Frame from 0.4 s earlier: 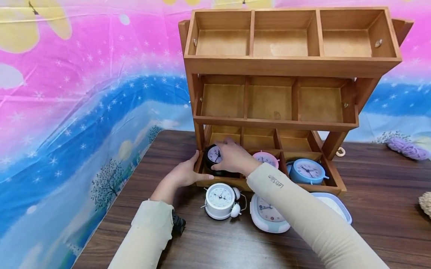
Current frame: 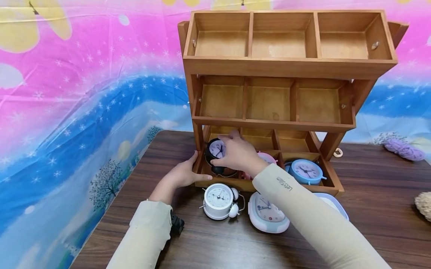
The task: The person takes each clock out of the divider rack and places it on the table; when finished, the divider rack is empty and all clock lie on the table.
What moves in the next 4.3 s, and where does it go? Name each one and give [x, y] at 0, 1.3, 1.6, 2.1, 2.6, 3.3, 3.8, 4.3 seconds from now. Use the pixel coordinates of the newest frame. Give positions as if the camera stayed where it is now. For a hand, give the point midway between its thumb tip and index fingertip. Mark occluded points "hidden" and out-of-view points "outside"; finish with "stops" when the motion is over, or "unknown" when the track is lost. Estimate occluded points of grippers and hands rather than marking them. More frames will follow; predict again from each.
black twin-bell alarm clock: [218, 152] [222, 190] [219, 203] [218, 228] [218, 237] [216, 241] stops
right hand: [210, 148] [210, 184] [208, 198] [206, 222] [205, 233] [204, 237] [204, 239] [201, 236]

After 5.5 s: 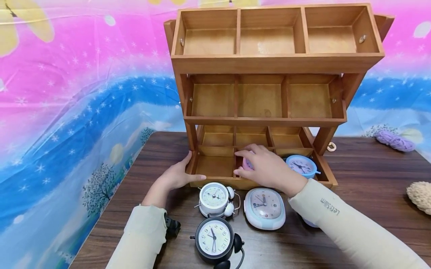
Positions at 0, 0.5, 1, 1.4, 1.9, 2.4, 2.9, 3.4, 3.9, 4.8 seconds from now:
pink twin-bell alarm clock: [252, 164] [254, 163] [253, 162] [253, 163] [253, 161] [256, 156] [259, 158] [264, 182] [271, 217] [274, 250]
right hand: [230, 162] [242, 156] [242, 160] [242, 160] [243, 158] [245, 152] [247, 154] [249, 177] [253, 211] [254, 247]

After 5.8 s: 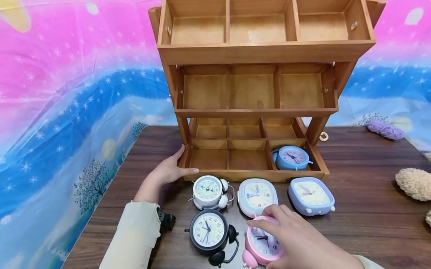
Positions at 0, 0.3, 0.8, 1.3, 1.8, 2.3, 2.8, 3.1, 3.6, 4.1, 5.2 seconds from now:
blue twin-bell alarm clock: [292, 158] [292, 158] [292, 158] [292, 158] [292, 158] [289, 157] [287, 157] [290, 154] [302, 155] [326, 193] hidden
right hand: [245, 240] [246, 241] [250, 209] [264, 174] [276, 154] [275, 152] [273, 154] [274, 149] [282, 150] [293, 186] unknown

